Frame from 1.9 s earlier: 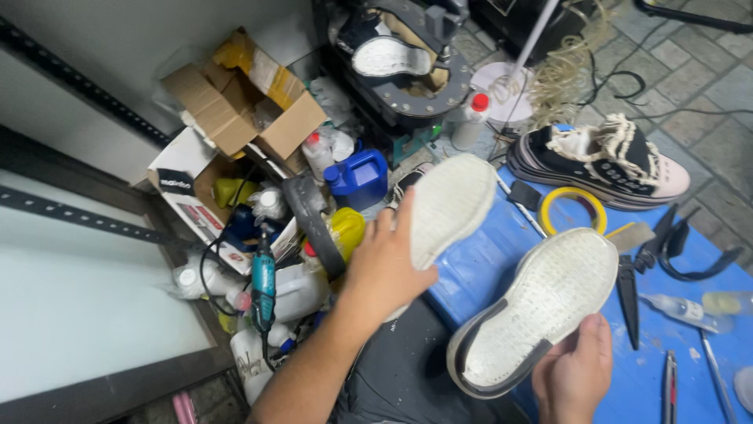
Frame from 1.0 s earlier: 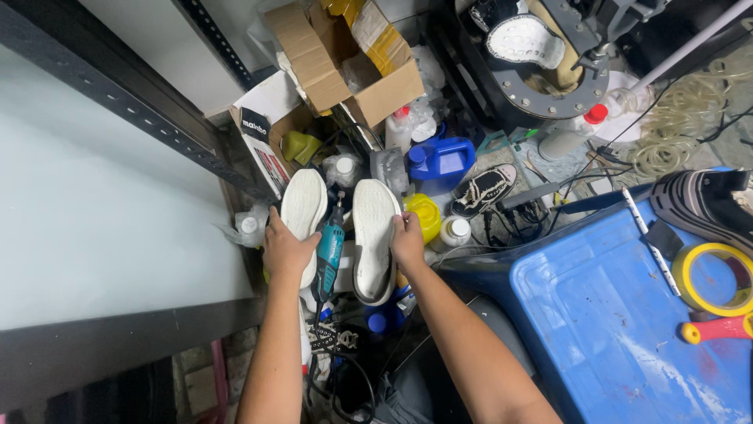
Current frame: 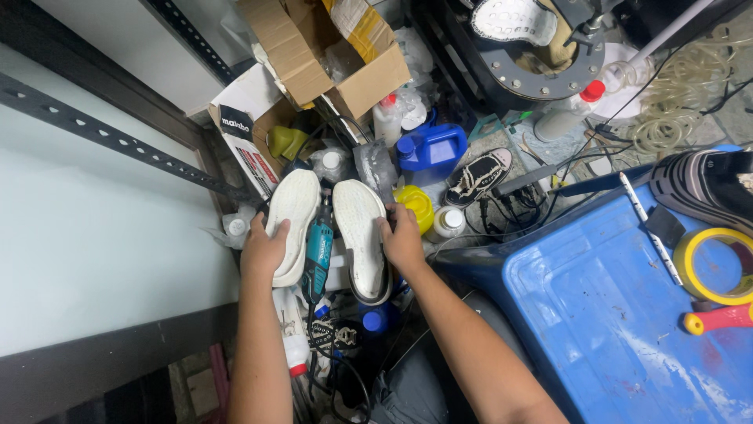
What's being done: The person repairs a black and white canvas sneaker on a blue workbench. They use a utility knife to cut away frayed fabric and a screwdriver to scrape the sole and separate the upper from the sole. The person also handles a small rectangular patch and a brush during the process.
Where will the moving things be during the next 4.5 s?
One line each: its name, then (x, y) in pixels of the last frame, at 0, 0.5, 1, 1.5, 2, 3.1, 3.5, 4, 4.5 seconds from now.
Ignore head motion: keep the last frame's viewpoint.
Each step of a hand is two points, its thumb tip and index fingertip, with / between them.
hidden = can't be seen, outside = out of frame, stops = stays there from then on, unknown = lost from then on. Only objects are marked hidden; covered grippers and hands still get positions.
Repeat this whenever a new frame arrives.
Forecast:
all-white shoe sole: (291, 224) (275, 227) (279, 238) (260, 234) (269, 224) (248, 220) (241, 218) stops
white shoe sole with black heel trim: (361, 240) (357, 244) (357, 245) (352, 244) (403, 275) stops
black and white frayed canvas platform sneaker: (712, 188) (712, 188) (712, 188) (712, 188) (712, 188) (743, 223) outside outside outside
left hand: (288, 220)/(259, 210) (251, 231)/(252, 232) (261, 238)/(261, 239) (247, 226)/(236, 230) (282, 189)/(264, 172) (741, 237)/(751, 241) (745, 340)/outside outside outside
right hand: (379, 220)/(389, 206) (374, 270)/(395, 253) (369, 288)/(387, 264) (359, 284)/(372, 276) (430, 413)/(442, 400) outside outside outside outside

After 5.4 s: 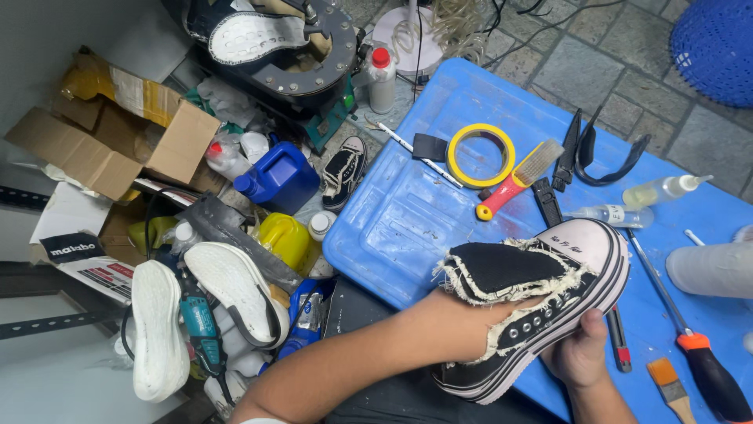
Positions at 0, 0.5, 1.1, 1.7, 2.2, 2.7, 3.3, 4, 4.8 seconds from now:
black and white frayed canvas platform sneaker: (532, 306) (527, 308) (523, 327) (528, 338) (518, 330) (475, 273) (499, 273) (521, 292) (528, 302)
crumpled white paper stuffing: hidden hidden (281, 80) (296, 76) (304, 72) (299, 65) stops
small white paper scrap: hidden hidden hidden hidden hidden (376, 231) (349, 208) (377, 216) hidden
left hand: (511, 327)/(553, 294) (494, 325)/(526, 297) (293, 92)/(283, 60) (288, 82)/(282, 78) (297, 70)/(298, 68) (380, 246)/(381, 235) (345, 218)/(340, 195) (373, 214)/(374, 201) (507, 296)/(547, 293)
right hand: (596, 309)/(549, 274) (591, 303)/(545, 276) (589, 344)/(557, 308) (624, 374)/(587, 341) (609, 354)/(568, 318) (542, 304)/(507, 255) (553, 295)/(528, 264) (568, 320)/(547, 287) (557, 324)/(542, 284)

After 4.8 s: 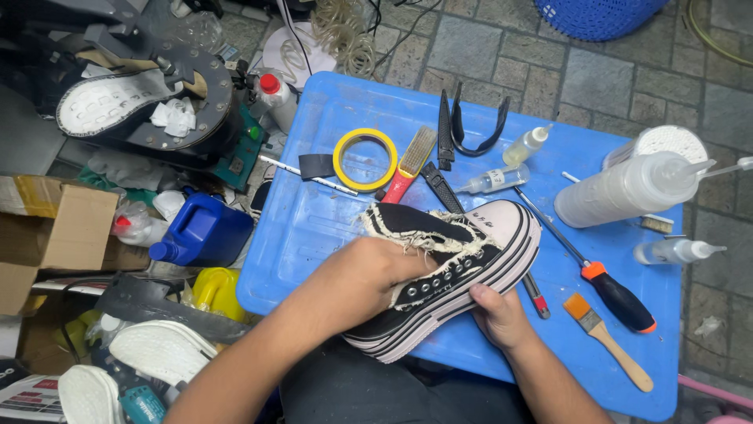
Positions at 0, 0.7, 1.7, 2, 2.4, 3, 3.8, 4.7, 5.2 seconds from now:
black and white frayed canvas platform sneaker: (445, 277) (439, 274) (427, 272) (428, 275) (407, 266) (393, 261) (382, 259) (389, 248) (391, 246)
black and red utility knife: (535, 294) (535, 294) (535, 294) (535, 294) (535, 294) (523, 255) (483, 267) (486, 269) (496, 262)
left hand: (405, 280)/(436, 267) (392, 273)/(389, 262) (368, 265)/(360, 251) (409, 282)/(431, 270) (386, 275)/(404, 259) (351, 235)/(381, 245) (375, 285)/(382, 263) (377, 298)/(356, 263) (366, 299)/(359, 245)
right hand: (477, 288)/(460, 255) (463, 288)/(460, 248) (456, 285)/(449, 251) (449, 293)/(444, 255) (462, 299)/(469, 278) (508, 258)/(504, 244) (483, 259)/(472, 249) (480, 250)/(473, 240) (496, 242)/(486, 232)

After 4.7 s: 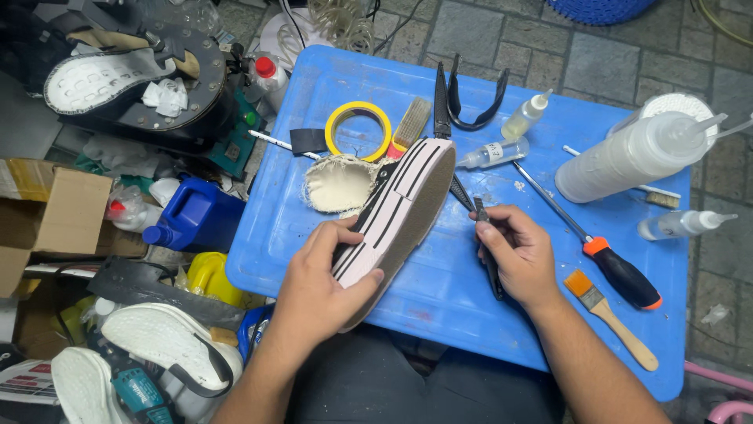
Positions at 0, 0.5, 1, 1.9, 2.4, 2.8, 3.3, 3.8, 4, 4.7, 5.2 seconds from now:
black and white frayed canvas platform sneaker: (388, 224) (390, 220) (397, 229) (381, 207) (365, 179) (359, 200) (390, 213) (400, 224) (402, 219) (411, 212) (400, 218)
black and red utility knife: (488, 247) (501, 239) (525, 229) (507, 238) (498, 263) (514, 303) (514, 303) (514, 303) (514, 303) (512, 259) (491, 232)
left hand: (376, 274)/(354, 239) (364, 274)/(357, 219) (388, 281)/(398, 209) (367, 260)/(364, 177) (338, 229)/(344, 178) (347, 238)/(373, 211) (399, 256)/(406, 239) (424, 326)/(431, 315) (433, 255)/(441, 222) (445, 234)/(448, 216) (428, 208)/(441, 209)
right hand: (483, 229)/(475, 218) (499, 219)/(489, 210) (521, 212)/(516, 198) (499, 217)/(498, 205) (480, 233)/(495, 222) (487, 225)/(493, 210) (469, 273)/(475, 210) (481, 274)/(475, 218) (480, 271)/(473, 215) (498, 269)/(505, 233) (493, 250)/(478, 220)

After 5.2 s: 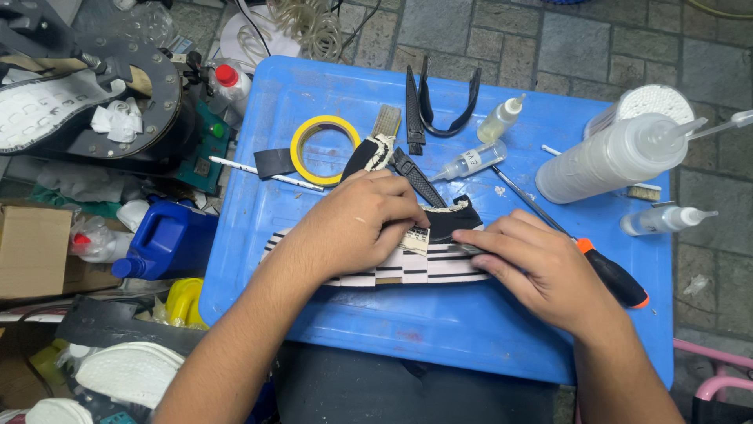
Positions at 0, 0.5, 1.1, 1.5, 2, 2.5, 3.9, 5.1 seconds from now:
black and white frayed canvas platform sneaker: (376, 241) (374, 242) (376, 246) (373, 247) (374, 245) (377, 248) (374, 263) (370, 250)
black and red utility knife: (473, 249) (475, 248) (479, 250) (473, 252) (474, 250) (457, 268) (496, 243) (452, 270)
left hand: (405, 229)/(419, 227) (409, 228)/(420, 229) (411, 233)/(424, 233) (410, 232)/(423, 233) (412, 233)/(420, 234) (417, 253)/(425, 238) (419, 291)/(410, 270) (416, 305)/(410, 286)
right hand: (477, 266)/(459, 235) (465, 270)/(443, 249) (461, 269)/(440, 249) (458, 269)/(434, 250) (458, 265)/(433, 248) (465, 272)/(458, 255) (470, 264)/(475, 221) (424, 292)/(430, 241)

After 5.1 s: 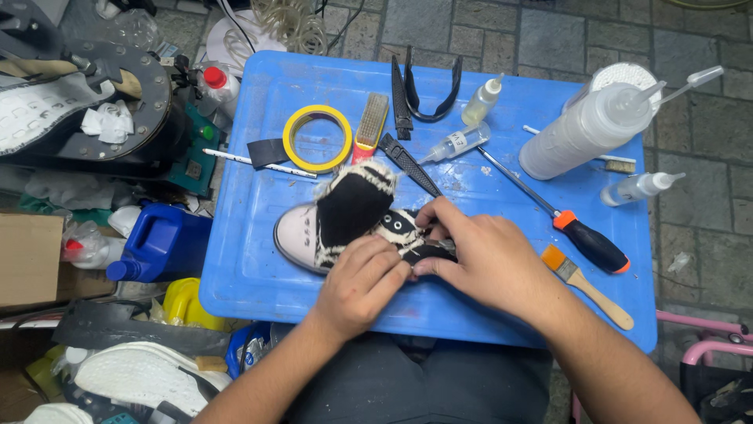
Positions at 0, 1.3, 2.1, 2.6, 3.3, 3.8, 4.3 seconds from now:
black and white frayed canvas platform sneaker: (367, 230) (366, 222) (363, 218) (364, 213) (370, 207) stops
black and red utility knife: (445, 245) (433, 234) (430, 236) (440, 233) (443, 229) (439, 231) (416, 225)
left hand: (411, 281)/(405, 262) (414, 280)/(413, 262) (403, 288)/(410, 277) (406, 279)/(415, 263) (405, 282)/(404, 270) (412, 251)/(398, 288) (406, 263)/(400, 292)
right hand: (419, 269)/(424, 221) (417, 241)/(421, 217) (420, 241)/(427, 220) (425, 249)/(430, 219) (429, 260)/(434, 216) (411, 245)/(419, 227) (390, 242)/(401, 223)

